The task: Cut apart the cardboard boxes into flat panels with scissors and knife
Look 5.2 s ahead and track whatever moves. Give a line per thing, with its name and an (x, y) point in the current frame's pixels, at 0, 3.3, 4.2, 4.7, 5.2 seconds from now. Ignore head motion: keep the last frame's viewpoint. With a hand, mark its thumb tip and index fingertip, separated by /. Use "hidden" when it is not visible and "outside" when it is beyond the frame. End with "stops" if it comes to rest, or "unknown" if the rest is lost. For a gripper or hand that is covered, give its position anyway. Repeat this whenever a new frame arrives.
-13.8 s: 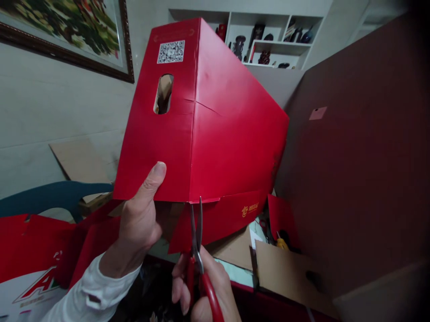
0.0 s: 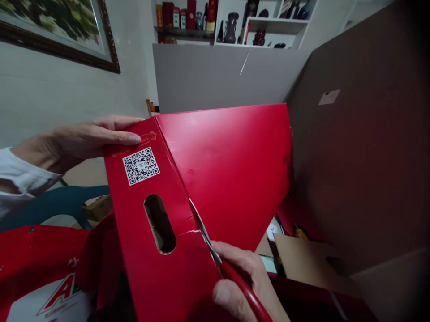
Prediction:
red cardboard box with QR code: (205, 192) (212, 185) (203, 194) (196, 189) (189, 188)
red-handled scissors: (220, 263) hidden (192, 235) (183, 235) (180, 235)
left hand: (136, 142)/(148, 133) (153, 131)/(148, 134) (151, 121)/(144, 135) (151, 124)/(143, 137) (149, 126)/(141, 142)

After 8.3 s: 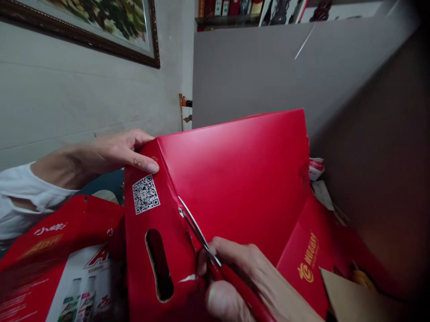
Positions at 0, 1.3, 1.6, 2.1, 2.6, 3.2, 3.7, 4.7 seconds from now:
red cardboard box with QR code: (225, 210) (213, 205) (213, 211) (214, 210) (212, 206) (212, 209) (210, 209) (209, 201)
red-handled scissors: hidden (191, 241) (192, 245) (191, 252) (186, 235) (187, 241) (187, 235) (187, 232)
left hand: (161, 170)/(175, 161) (158, 175)/(174, 166) (156, 185)/(177, 176) (158, 184)/(173, 175) (162, 188)/(182, 168) (158, 195)/(182, 169) (155, 200)/(179, 177) (155, 209)/(182, 184)

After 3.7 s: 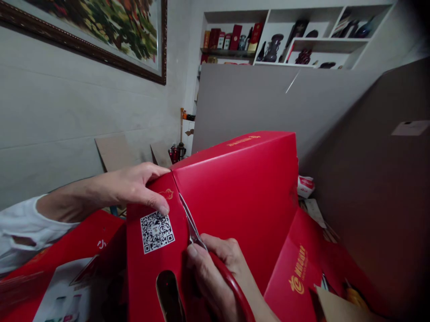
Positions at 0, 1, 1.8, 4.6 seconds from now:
red cardboard box with QR code: (218, 222) (219, 214) (229, 198) (238, 221)
red-handled scissors: (200, 245) (201, 242) (198, 226) (322, 287)
left hand: (171, 211)/(189, 189) (173, 219)/(193, 196) (172, 224)/(187, 205) (208, 86)/(202, 97)
right hand: (182, 249)/(197, 278) (175, 256)/(187, 262) (169, 231)/(192, 229) (322, 293)/(298, 280)

